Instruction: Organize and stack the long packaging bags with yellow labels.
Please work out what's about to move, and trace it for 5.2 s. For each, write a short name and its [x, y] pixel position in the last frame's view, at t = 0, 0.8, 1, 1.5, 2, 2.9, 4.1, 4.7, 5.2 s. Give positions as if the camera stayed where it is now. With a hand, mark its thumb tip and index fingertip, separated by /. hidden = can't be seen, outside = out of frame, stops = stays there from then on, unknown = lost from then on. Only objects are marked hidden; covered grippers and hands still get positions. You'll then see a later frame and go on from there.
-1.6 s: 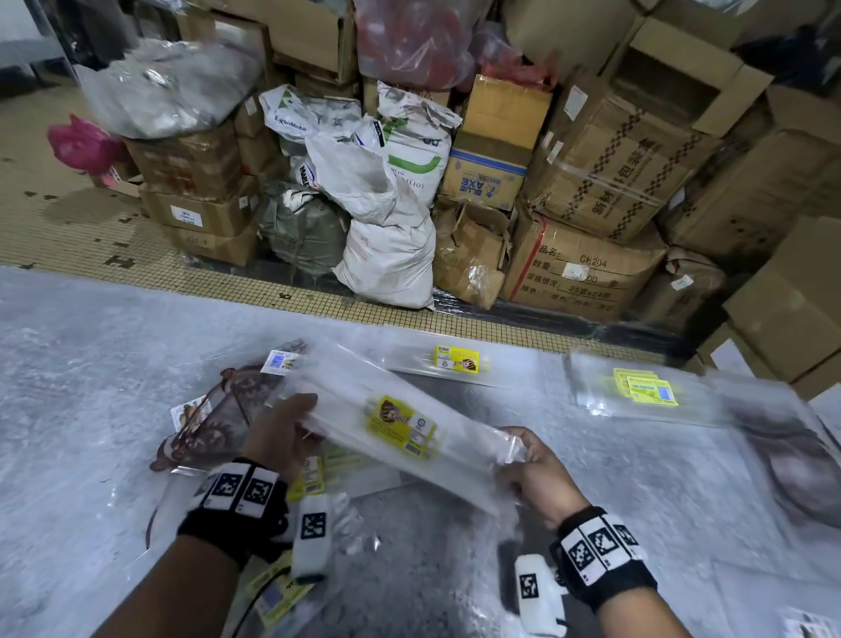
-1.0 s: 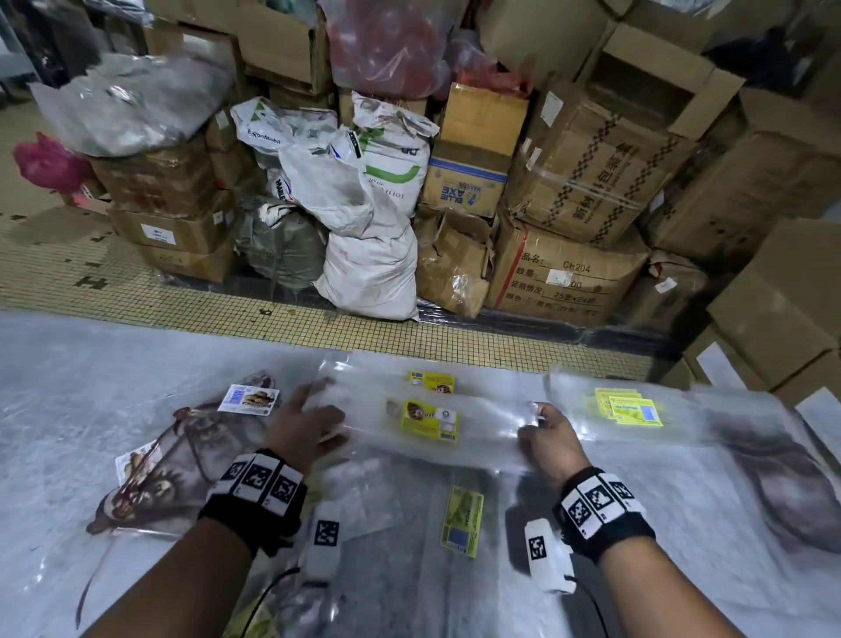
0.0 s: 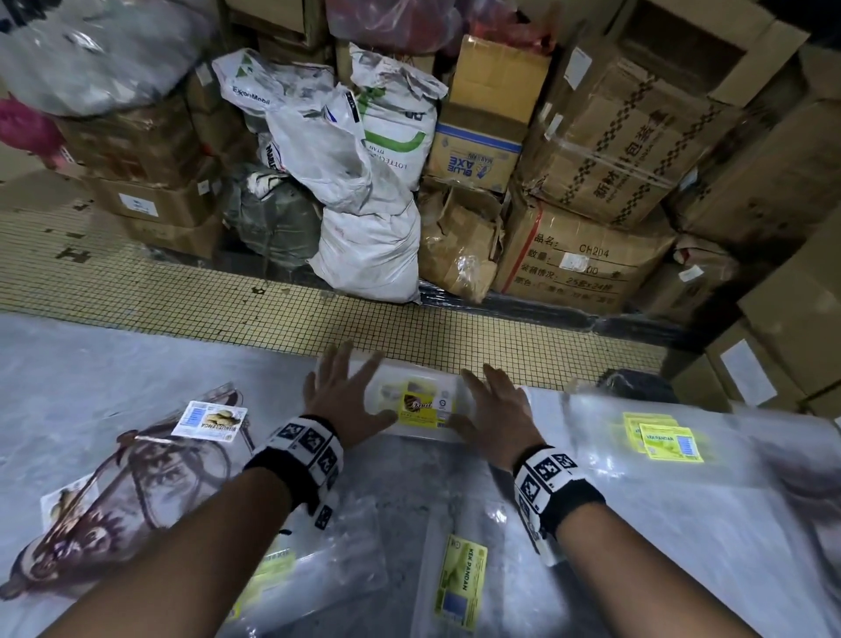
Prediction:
long clear bag with yellow-green label: [460, 583] [460, 583] [460, 584] [449, 624] outside outside [465, 620] [658, 453] [669, 440]
long clear bag with yellow-green label: outside outside outside outside outside outside [462, 600] [648, 449] [660, 438]
left hand: [396, 411]/[378, 348] [405, 439]/[389, 382] [449, 575]/[425, 495] [417, 619]/[433, 609] outside outside outside/[388, 588] [572, 457]/[577, 420] [601, 445]/[577, 381]
right hand: [452, 417]/[466, 369] [474, 430]/[480, 399] [471, 535]/[487, 499] [470, 612]/[492, 552] outside outside [541, 603]/[556, 590] [716, 477]/[720, 468] [725, 458]/[739, 448]

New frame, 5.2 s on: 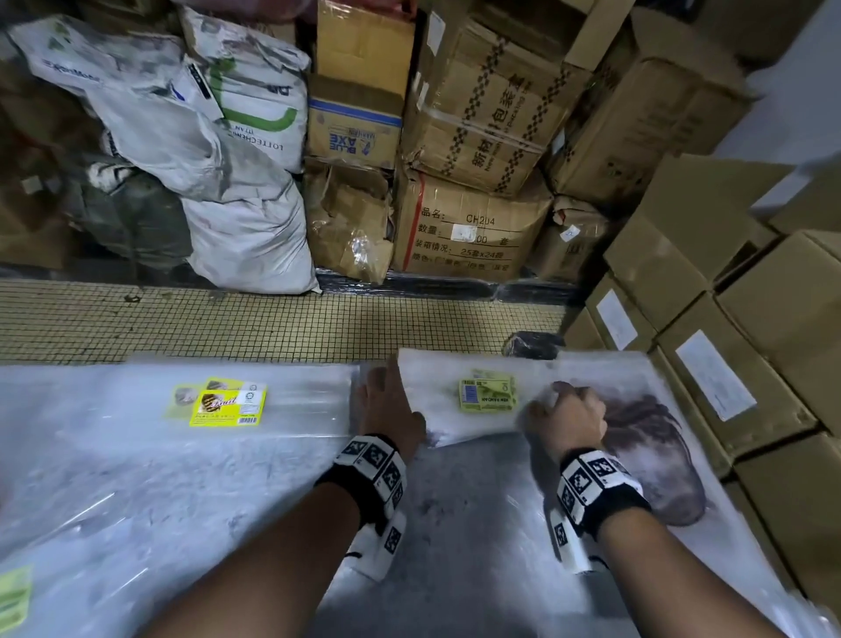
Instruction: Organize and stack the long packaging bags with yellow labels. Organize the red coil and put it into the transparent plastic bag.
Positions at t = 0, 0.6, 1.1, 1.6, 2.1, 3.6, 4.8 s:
clear bags with red coil pattern: outside outside outside outside [11, 546] [14, 577] [17, 578]
clear bag with blue label: outside outside outside outside outside [73, 567] [157, 560]
left hand: [416, 410]/[391, 349] [450, 420]/[427, 366] [257, 452]/[257, 420] outside outside outside outside
right hand: [536, 402]/[553, 390] [490, 404]/[501, 374] [365, 427]/[372, 402] outside outside [139, 612]/outside [296, 562]/[284, 510]

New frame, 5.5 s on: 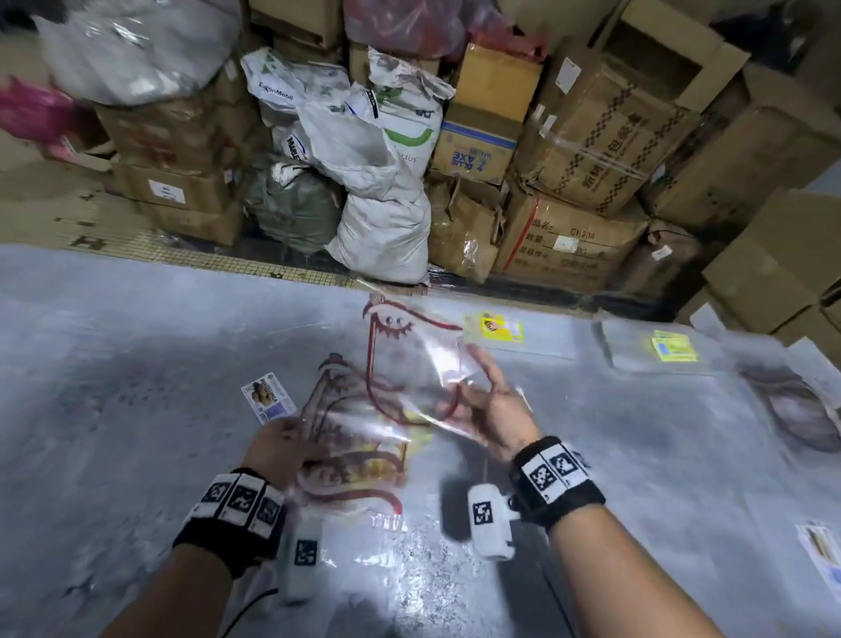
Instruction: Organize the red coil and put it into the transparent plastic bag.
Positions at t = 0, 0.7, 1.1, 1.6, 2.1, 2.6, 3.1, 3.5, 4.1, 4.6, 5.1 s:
clear bags with red coil pattern: [381, 408] [365, 441] [363, 458] [367, 459] [424, 408] [439, 441] [441, 447] [443, 462] [440, 448] [426, 458] [421, 439]
single clear bag with red coil pattern: hidden hidden hidden hidden [341, 405] [347, 415] [350, 415] [424, 365] [432, 442] [426, 452] hidden
clear bag with blue label: [268, 399] [268, 399] [268, 399] [268, 399] [268, 399] [268, 399] [268, 399] [268, 399] [268, 399] [268, 399] [285, 405]
left hand: [326, 453]/[313, 444] [334, 431]/[335, 411] [317, 445]/[320, 447] [343, 454]/[331, 416] [331, 403]/[324, 392] [337, 422]/[299, 396] [346, 408]/[327, 403] [411, 384]/[399, 328] [427, 436]/[401, 419] [394, 455]/[360, 408] [282, 385]/[245, 360]
right hand: [460, 397]/[459, 357] [414, 424]/[420, 424] [419, 473]/[407, 443] [416, 462]/[403, 436] [456, 415]/[454, 387] [472, 449]/[471, 427] [475, 451]/[465, 426] [475, 450]/[470, 424] [474, 450]/[473, 420] [453, 434]/[443, 433] [447, 435]/[448, 414]

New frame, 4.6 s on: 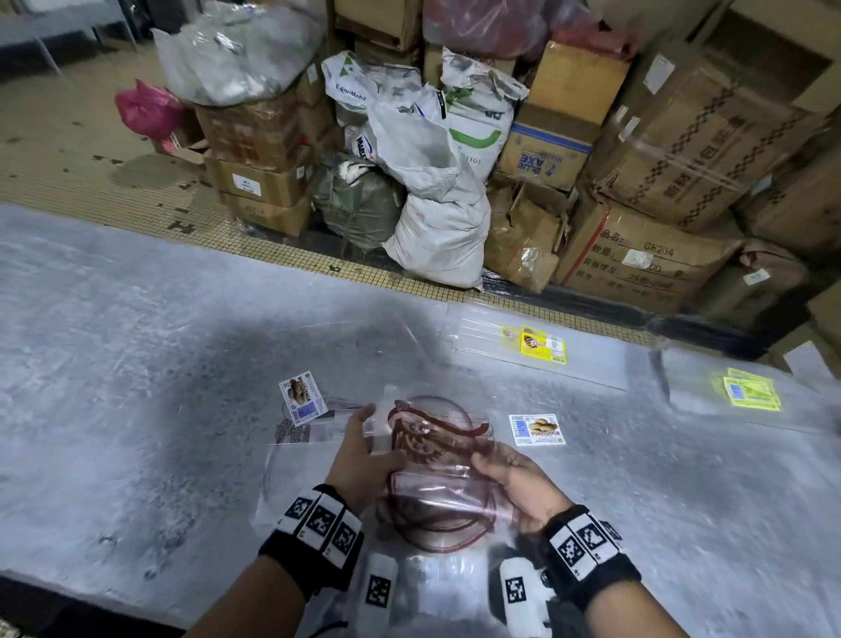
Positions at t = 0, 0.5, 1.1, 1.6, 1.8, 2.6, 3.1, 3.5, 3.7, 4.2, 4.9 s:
clear bags with red coil pattern: [440, 474] [438, 453] [439, 452] [440, 452] [441, 451] [442, 452] [441, 451] [441, 452] [442, 453] [431, 455] [429, 466]
single clear bag with red coil pattern: [309, 460] [309, 460] [330, 429] [335, 443] [330, 444] [313, 440] [321, 436] [296, 426] [292, 425] [394, 340] [428, 458]
clear bag with blue label: [302, 397] [308, 399] [309, 388] [290, 397] [320, 387] stops
left hand: [406, 465]/[380, 412] [311, 378]/[282, 349] [325, 397]/[326, 374] [274, 381]/[272, 362] [280, 446]/[254, 410] [281, 425]/[242, 355] [300, 420]/[299, 389] [265, 411]/[270, 394] [259, 430]/[288, 370] [349, 331]/[375, 273] [409, 466]/[378, 411]
right hand: [471, 454]/[462, 450] [465, 454]/[470, 431] [467, 459]/[476, 440] [462, 461]/[465, 435] [463, 461]/[464, 435] [468, 458]/[466, 435] [462, 461]/[464, 430] [462, 461]/[465, 430] [462, 456]/[466, 431] [465, 452]/[460, 427] [461, 496]/[462, 434]

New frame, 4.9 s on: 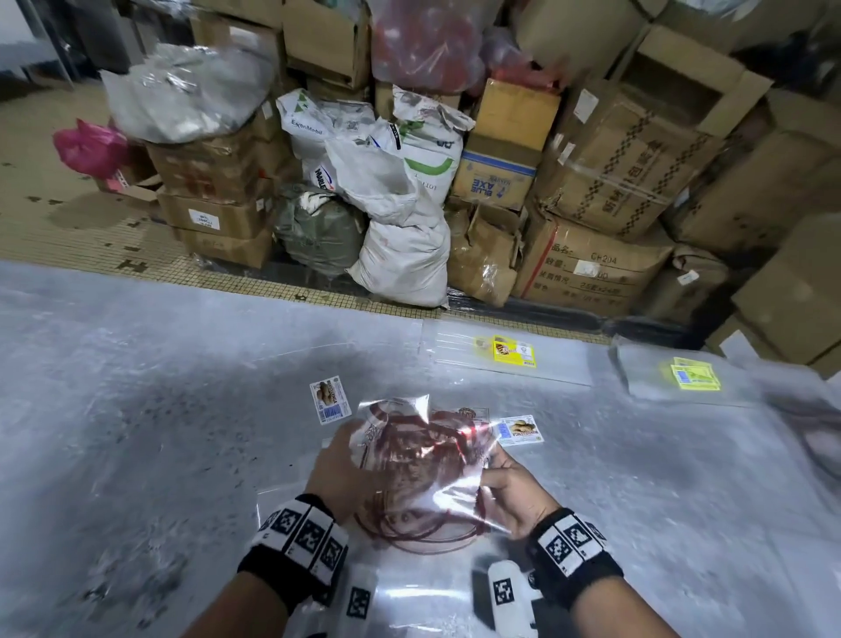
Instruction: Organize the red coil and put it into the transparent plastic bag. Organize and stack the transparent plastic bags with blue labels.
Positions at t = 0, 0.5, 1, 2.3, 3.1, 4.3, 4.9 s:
clear bags with red coil pattern: [423, 474] [425, 494] [454, 486] outside outside outside [837, 425]
left hand: [404, 475]/[368, 427] [382, 477]/[376, 467] [426, 475]/[422, 436] outside/[819, 371] [823, 444]/[789, 399] [776, 469]/[742, 435] [501, 484]/[473, 443]
right hand: [458, 495]/[451, 439] [489, 433]/[455, 464] [501, 478]/[489, 461] outside outside [832, 445]/[815, 424] [523, 452]/[545, 435]

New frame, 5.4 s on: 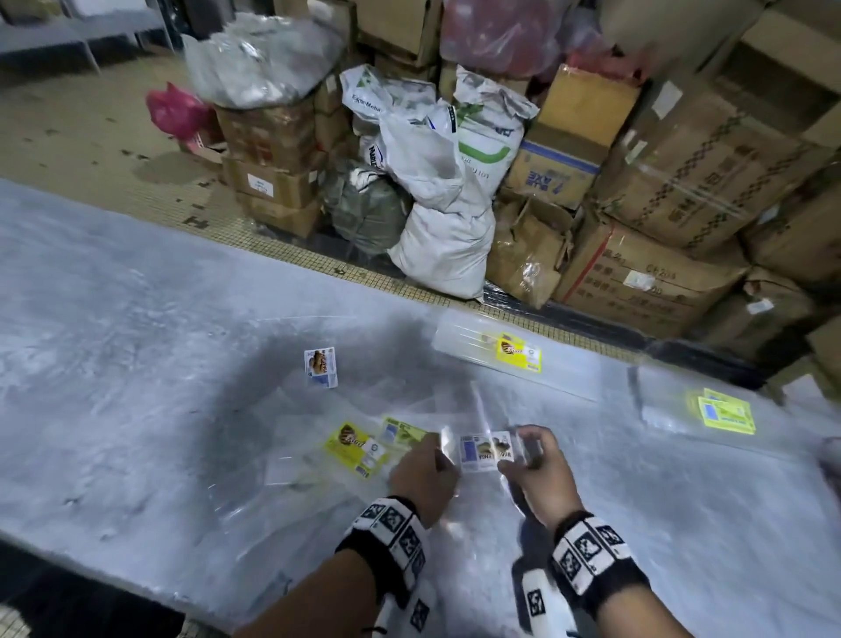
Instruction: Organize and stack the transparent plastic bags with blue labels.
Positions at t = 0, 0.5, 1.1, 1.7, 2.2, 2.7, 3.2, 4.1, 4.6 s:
clear bag with blue label: [486, 451] [419, 388] [427, 398] [430, 399] [427, 399] [426, 384] [453, 359] [468, 371] [611, 405]
clear bag with blue label: [321, 367] [319, 362] [355, 370] [363, 366] [334, 355] [329, 324] [368, 345] [469, 361] [614, 397]
long clear bag with yellow portrait label: [356, 449] [352, 446] [365, 449] [331, 505] stops
left hand: [452, 463]/[453, 450] [330, 379]/[332, 380] [312, 379]/[313, 369] [349, 391]/[344, 362] [305, 381]/[296, 350] [300, 314]/[302, 318] [333, 293]/[330, 325] [446, 401]/[443, 384] [587, 465]/[581, 438]
right hand: [500, 470]/[512, 436] [432, 433]/[437, 406] [445, 436]/[445, 414] [445, 436]/[447, 415] [443, 437]/[444, 415] [438, 421]/[441, 396] [466, 380]/[475, 354] [498, 383]/[504, 365] [642, 449]/[651, 419]

